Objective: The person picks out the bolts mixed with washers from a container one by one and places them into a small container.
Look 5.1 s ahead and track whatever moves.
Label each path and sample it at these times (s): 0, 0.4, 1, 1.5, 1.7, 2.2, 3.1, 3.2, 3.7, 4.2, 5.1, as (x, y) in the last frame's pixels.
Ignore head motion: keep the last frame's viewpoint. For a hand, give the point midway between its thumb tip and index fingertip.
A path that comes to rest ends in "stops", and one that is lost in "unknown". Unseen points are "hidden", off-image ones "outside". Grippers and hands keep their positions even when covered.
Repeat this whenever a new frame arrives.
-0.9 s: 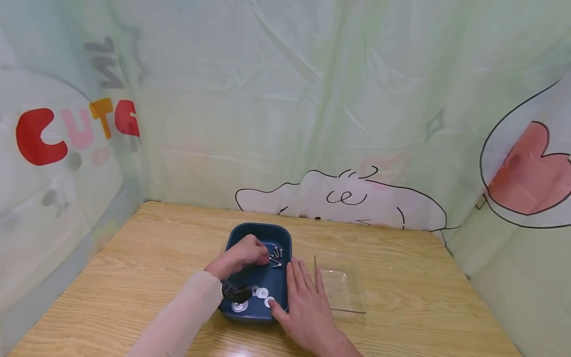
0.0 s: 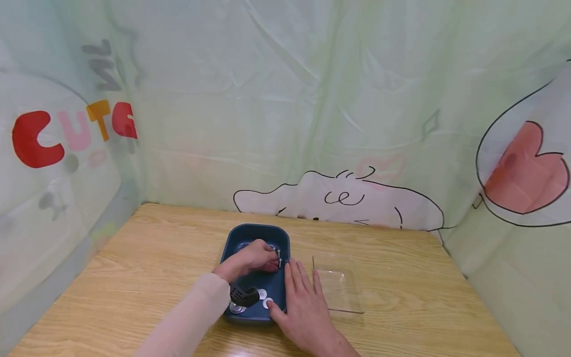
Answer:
thick silver bolt: (279, 263) (281, 261) (283, 265) (280, 261) (279, 257) (288, 251) (321, 261) (323, 263) (334, 272) (340, 283) (344, 287)
left hand: (291, 258) (295, 257) (297, 261) (296, 254) (296, 250) (304, 243) (338, 255) (341, 257) (351, 266) (352, 272) (336, 249)

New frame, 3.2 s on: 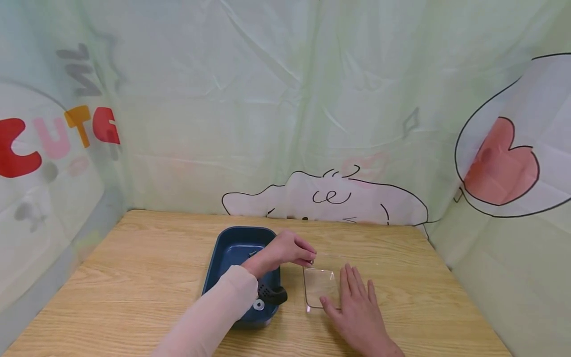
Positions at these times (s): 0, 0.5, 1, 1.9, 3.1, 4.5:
thick silver bolt: (311, 262) (322, 270) (329, 281) (333, 285) stops
left hand: (329, 255) (339, 263) (341, 269) (324, 248) (279, 245) (274, 258)
right hand: (345, 280) (344, 281) (345, 282) (339, 278) (285, 280) unknown

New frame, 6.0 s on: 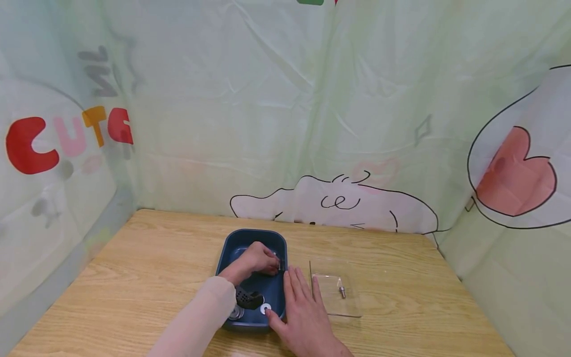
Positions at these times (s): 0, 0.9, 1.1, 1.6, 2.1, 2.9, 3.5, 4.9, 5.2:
silver bolt: (278, 267) (277, 267) (277, 267) (274, 268) (275, 262) (290, 258) (306, 260) (334, 280) (329, 285)
left hand: (292, 261) (294, 260) (294, 259) (293, 259) (294, 252) (308, 249) (324, 251) (351, 270) (351, 268)

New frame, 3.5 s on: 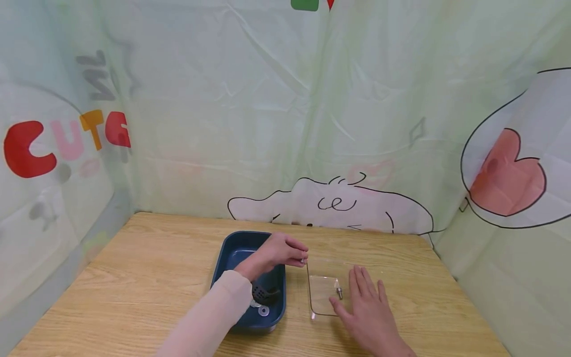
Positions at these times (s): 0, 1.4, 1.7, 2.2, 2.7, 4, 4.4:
silver bolt: (303, 261) (330, 280) (325, 285) stops
left hand: (321, 252) (348, 270) (348, 269) (338, 260) (321, 248) (272, 248) (273, 254)
right hand: (354, 281) (354, 286) (354, 286) (355, 284) (339, 279) (288, 286) (286, 288)

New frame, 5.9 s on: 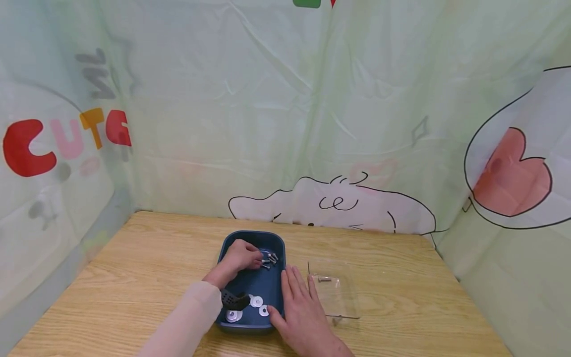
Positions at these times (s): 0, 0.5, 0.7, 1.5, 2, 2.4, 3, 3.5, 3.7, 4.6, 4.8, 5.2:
short silver bolt: hidden hidden (271, 259) (276, 261) hidden hidden hidden (291, 257) (302, 264) (326, 274) (328, 277) (331, 279)
left hand: (275, 254) (282, 257) (282, 256) (289, 257) (291, 259) (292, 256) (295, 248) (309, 247) (318, 254) (342, 268) (345, 270) (346, 274)

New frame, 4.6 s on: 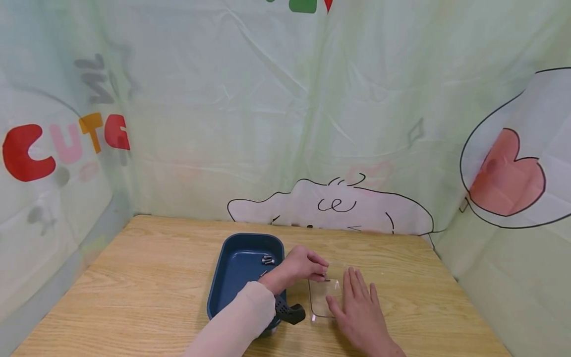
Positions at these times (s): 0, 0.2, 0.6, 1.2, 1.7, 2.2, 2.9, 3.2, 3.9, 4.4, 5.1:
short silver bolt: (325, 275) (327, 278) (330, 280) (341, 301) stops
thin dark bolt: (263, 274) (263, 274) (263, 274) (263, 274) (263, 274) (263, 274) (263, 274) (263, 274) (263, 274) (271, 276) (276, 275)
left hand: (341, 268) (344, 271) (345, 275) (344, 271) (332, 263) (315, 250) (287, 248) (278, 253) (275, 262) (286, 270) (290, 270)

